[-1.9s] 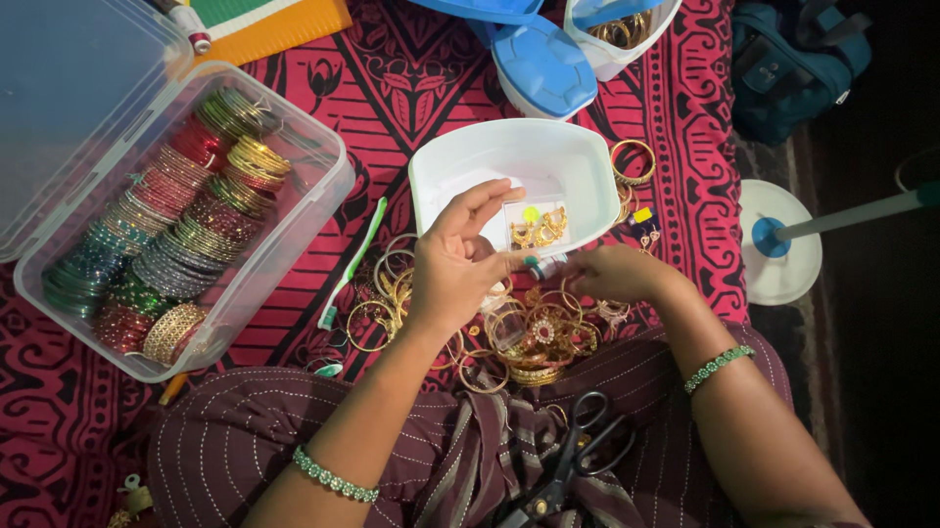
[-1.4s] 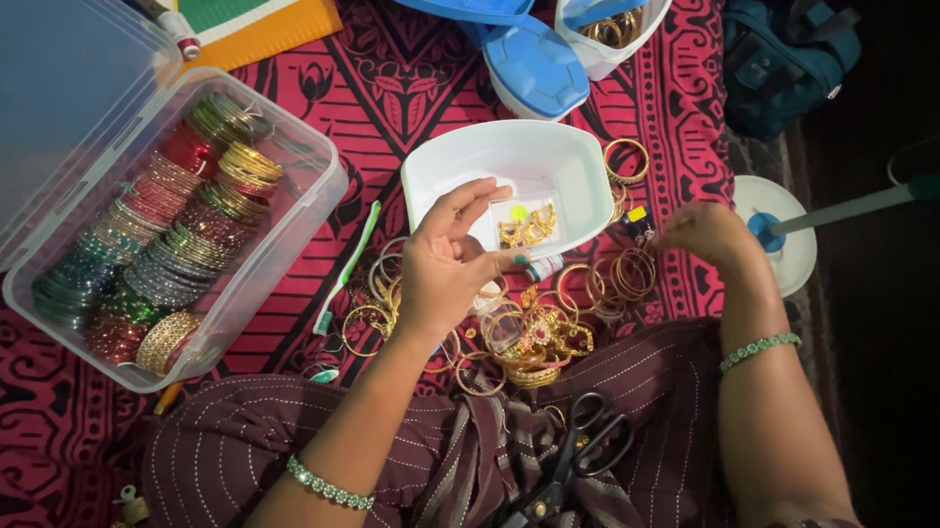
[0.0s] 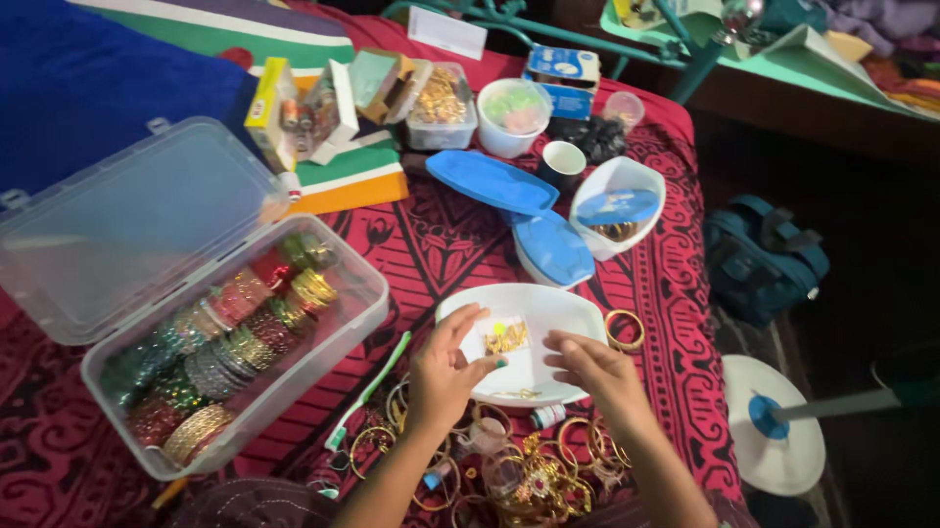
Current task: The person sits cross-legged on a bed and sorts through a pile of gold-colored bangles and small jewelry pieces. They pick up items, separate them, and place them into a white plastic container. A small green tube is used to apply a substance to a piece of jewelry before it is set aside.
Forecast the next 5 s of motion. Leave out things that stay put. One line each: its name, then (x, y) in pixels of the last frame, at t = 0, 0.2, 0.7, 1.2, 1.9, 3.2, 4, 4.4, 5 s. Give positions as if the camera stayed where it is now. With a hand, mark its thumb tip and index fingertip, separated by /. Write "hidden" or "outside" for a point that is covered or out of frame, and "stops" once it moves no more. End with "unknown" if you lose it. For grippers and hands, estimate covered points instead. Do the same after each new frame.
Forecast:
small clear box of gold earrings: (505, 337) (476, 326) (447, 233) (435, 247) stops
white plastic container: (526, 342) (526, 342) (526, 342) (526, 342) (526, 364) (536, 361) (539, 364) (540, 368) (775, 386)
thin rose-gold bangle: (514, 393) (514, 393) (514, 393) (514, 393) (508, 390) (538, 383) hidden hidden hidden
left hand: (500, 363)/(473, 307) (477, 351)/(449, 296) (408, 306)/(369, 284) (395, 303)/(397, 293) (446, 361)/(445, 348) (461, 361)/(453, 346) (463, 358)/(456, 347) (464, 364)/(457, 351) (691, 423)/(705, 406)
right hand: (572, 347)/(555, 336) (521, 305)/(499, 302) (476, 226)/(472, 222) (463, 244)/(472, 245) (618, 373)/(622, 352) (545, 402)/(543, 383) (556, 437)/(544, 416) (621, 448)/(613, 445) (884, 519)/(911, 523)

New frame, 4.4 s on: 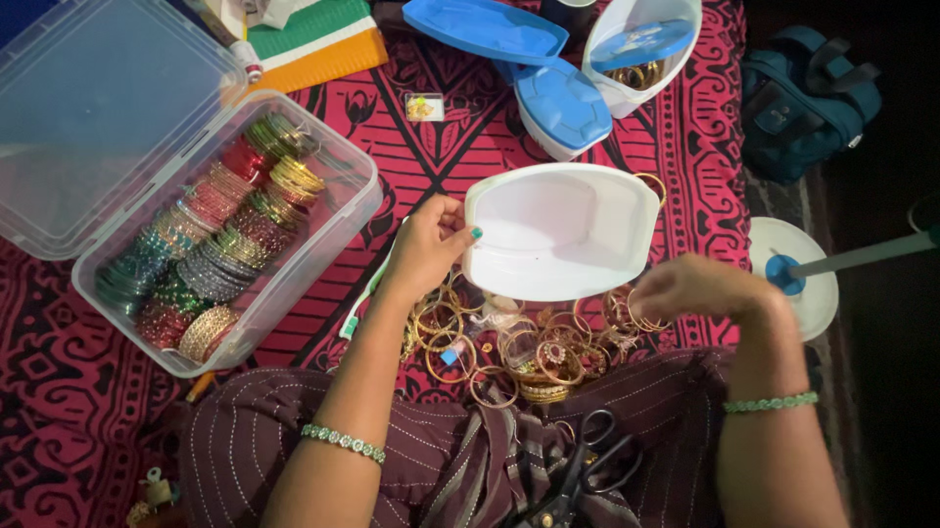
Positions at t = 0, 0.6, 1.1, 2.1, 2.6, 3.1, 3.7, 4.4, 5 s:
white plastic container: (560, 232) (845, 229) (906, 294) (568, 192) (541, 188) (521, 186) stops
bunch of gold bangles: (439, 317) (439, 317) (439, 317) (439, 317) (439, 317) (446, 319) (443, 290) (464, 297) (443, 282)
left hand: (474, 233)/(465, 220) (727, 277)/(747, 257) (804, 332)/(823, 323) (429, 202)/(416, 173) (416, 238)/(410, 209) (436, 299)/(434, 282) (423, 257)/(429, 235) (445, 242)/(488, 235) (441, 230)/(448, 199)
right hand: (645, 307)/(636, 305) (906, 355)/(932, 357) outside (655, 242)/(655, 224) (631, 237)/(626, 224) (653, 236)/(659, 219) (524, 316)/(525, 306) (554, 277)/(552, 281) (475, 291)/(483, 289)

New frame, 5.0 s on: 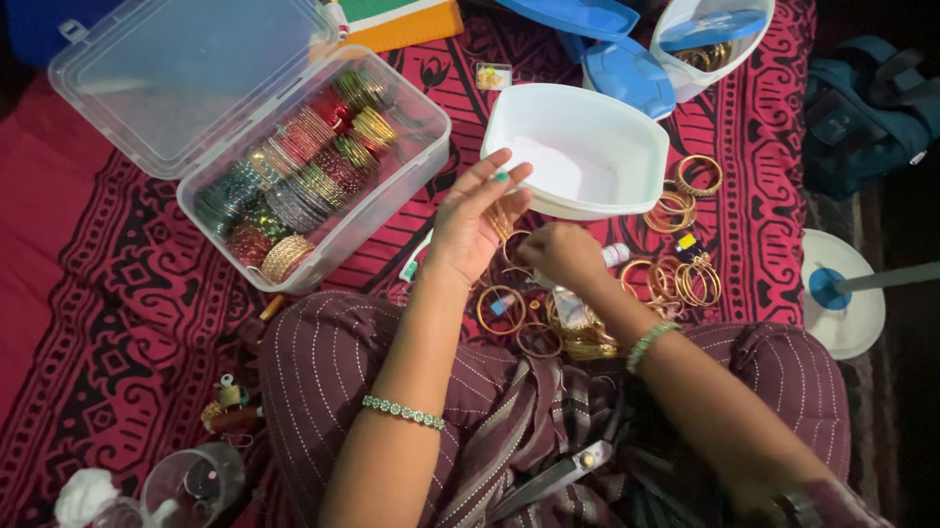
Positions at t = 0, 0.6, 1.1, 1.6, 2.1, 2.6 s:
bunch of gold bangles: (499, 221) (506, 220) (468, 195) (428, 188) (426, 187) (466, 200)
pale gold studded bangles: (519, 249) (568, 199) (474, 184) (432, 171) (428, 172) (471, 189)
bunch of silver bangles: (482, 230) (482, 230) (482, 230) (482, 230) (480, 231) (540, 248)
left hand: (501, 174)/(508, 150) (458, 154)/(531, 153) (462, 156)/(460, 124) (404, 144)/(429, 113) (399, 144)/(427, 115) (448, 153)/(489, 128)
right hand: (521, 250)/(529, 250) (570, 222)/(567, 216) (583, 223)/(575, 211) (479, 292)/(476, 287) (487, 255)/(490, 243) (552, 258)/(547, 261)

